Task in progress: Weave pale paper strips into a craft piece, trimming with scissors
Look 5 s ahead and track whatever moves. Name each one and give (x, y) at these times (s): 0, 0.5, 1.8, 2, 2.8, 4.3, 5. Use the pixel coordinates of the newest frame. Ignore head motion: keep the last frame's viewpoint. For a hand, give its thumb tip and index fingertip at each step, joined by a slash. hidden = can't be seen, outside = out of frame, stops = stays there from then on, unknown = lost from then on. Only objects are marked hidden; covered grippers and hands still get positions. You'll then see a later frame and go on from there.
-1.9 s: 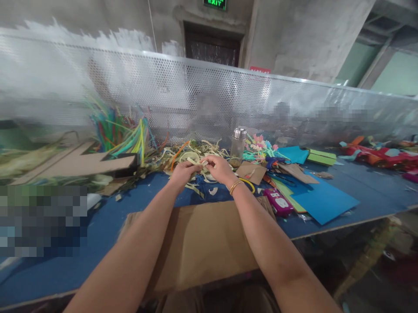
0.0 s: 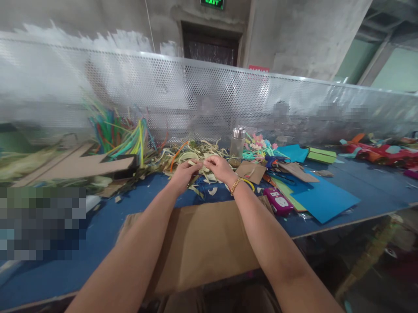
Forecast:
left hand: (205, 166)/(201, 166) (206, 170)/(200, 173) (203, 168)/(199, 170) (205, 169)/(198, 172) (200, 167)/(197, 167) (202, 169)/(202, 168) (195, 163)/(199, 159)
right hand: (203, 163)/(205, 166) (203, 164)/(204, 168) (200, 166)/(200, 162) (200, 168)/(201, 168) (208, 158)/(207, 161) (212, 158)/(214, 157) (213, 158)/(214, 157)

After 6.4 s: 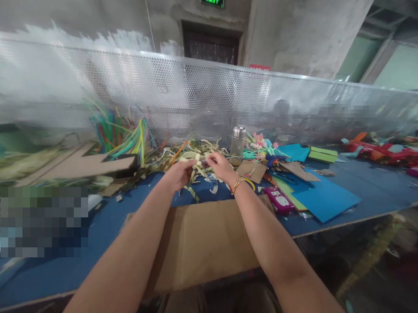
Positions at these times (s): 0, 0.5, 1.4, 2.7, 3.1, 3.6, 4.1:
pale woven paper strip piece: (198, 161) (197, 161) (197, 161) (202, 169) (201, 163) (200, 165) (203, 167)
left hand: (198, 163)/(199, 163) (197, 164)/(199, 163) (197, 163)/(196, 163) (206, 173)/(202, 172) (202, 165)/(196, 167) (200, 167)/(195, 168) (210, 171)/(206, 169)
right hand: (206, 159)/(208, 162) (217, 154)/(217, 157) (219, 159)/(219, 154) (207, 166)/(209, 167) (206, 166)/(207, 168) (204, 167)/(204, 168) (209, 165)/(210, 167)

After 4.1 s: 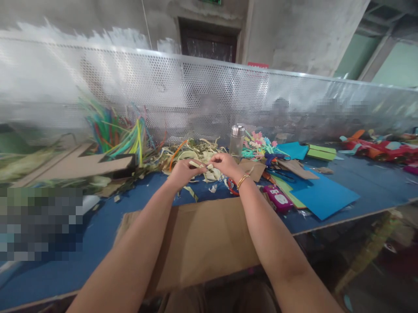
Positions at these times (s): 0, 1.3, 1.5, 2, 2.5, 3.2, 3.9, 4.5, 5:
pale woven paper strip piece: (202, 166) (205, 167) (202, 161) (198, 161) (201, 162) (200, 162) (202, 167) (202, 172) (201, 175)
right hand: (208, 164)/(209, 166) (204, 161)/(207, 166) (202, 159)/(204, 161) (196, 164)/(201, 162) (198, 165)/(202, 163) (201, 167)/(203, 164) (203, 173)/(207, 171) (204, 175)/(205, 172) (201, 171)/(204, 173)

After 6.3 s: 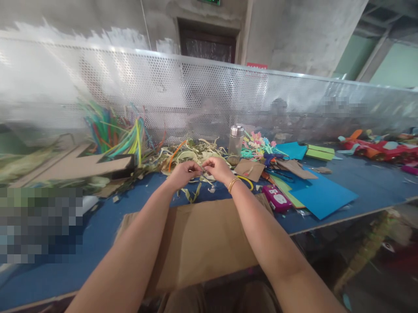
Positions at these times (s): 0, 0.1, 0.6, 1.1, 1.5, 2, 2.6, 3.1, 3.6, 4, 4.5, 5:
left hand: (203, 174)/(200, 173) (202, 174)/(200, 173) (202, 176)/(199, 174) (201, 174)/(198, 174) (198, 173)/(197, 173) (198, 174)/(199, 173) (200, 173)/(203, 169) (202, 171)/(201, 164) (198, 166)/(197, 163) (204, 174)/(198, 170) (204, 169)/(199, 169) (201, 170)/(197, 172)
right hand: (205, 168)/(202, 167) (205, 169)/(201, 168) (203, 171)/(201, 171) (205, 167)/(204, 169) (202, 173)/(200, 170) (202, 175)/(201, 174) (198, 176)/(199, 175) (197, 175)/(199, 175) (200, 172)/(202, 174) (202, 170)/(202, 171) (201, 168)/(201, 170) (204, 169)/(202, 166)

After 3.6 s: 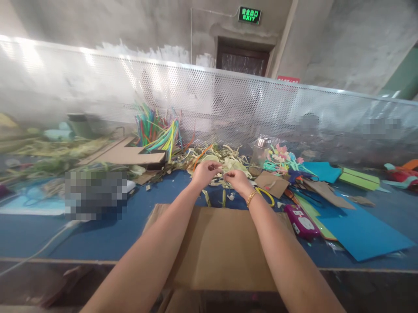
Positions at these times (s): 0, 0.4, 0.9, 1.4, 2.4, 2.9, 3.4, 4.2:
left hand: (222, 171)/(221, 168) (226, 180)/(221, 175) (228, 175)/(222, 173) (223, 176)/(220, 176) (217, 174)/(216, 175) stops
right hand: (223, 177)/(224, 180) (225, 175)/(224, 176) (224, 174)/(223, 175) (226, 174)/(225, 171) (223, 175)/(224, 173) (219, 178)/(220, 174) stops

